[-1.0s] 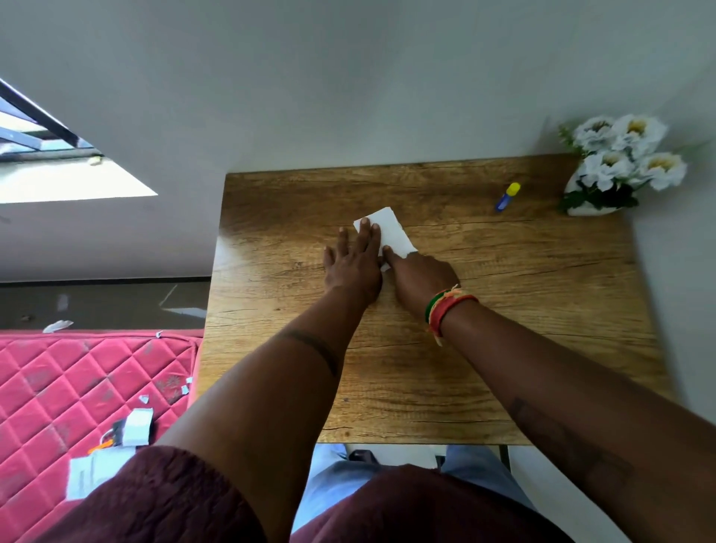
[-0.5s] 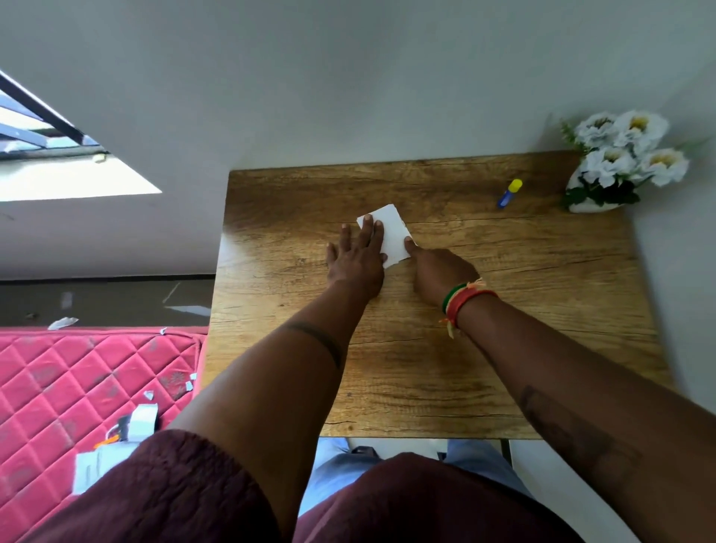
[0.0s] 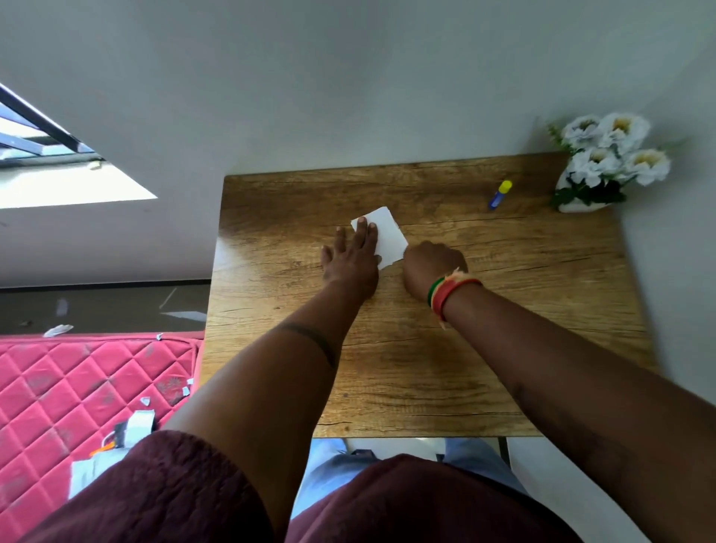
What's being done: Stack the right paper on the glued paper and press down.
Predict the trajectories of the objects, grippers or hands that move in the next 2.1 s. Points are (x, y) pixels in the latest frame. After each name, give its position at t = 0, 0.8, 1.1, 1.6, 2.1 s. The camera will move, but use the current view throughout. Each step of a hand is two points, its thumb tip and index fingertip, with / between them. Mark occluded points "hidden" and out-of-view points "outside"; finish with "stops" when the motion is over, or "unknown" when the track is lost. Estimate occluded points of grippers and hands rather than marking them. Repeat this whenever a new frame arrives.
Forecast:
stacked white paper cards: (381, 236) (378, 236) (378, 235) (387, 237) (396, 242)
left hand: (377, 258)/(370, 223) (377, 261)/(356, 227) (382, 278)/(371, 243) (381, 287)/(375, 261) (378, 279)/(380, 260)
right hand: (414, 264)/(416, 256) (397, 280)/(388, 238) (394, 282)/(388, 239) (397, 281)/(396, 241) (408, 245)/(408, 231)

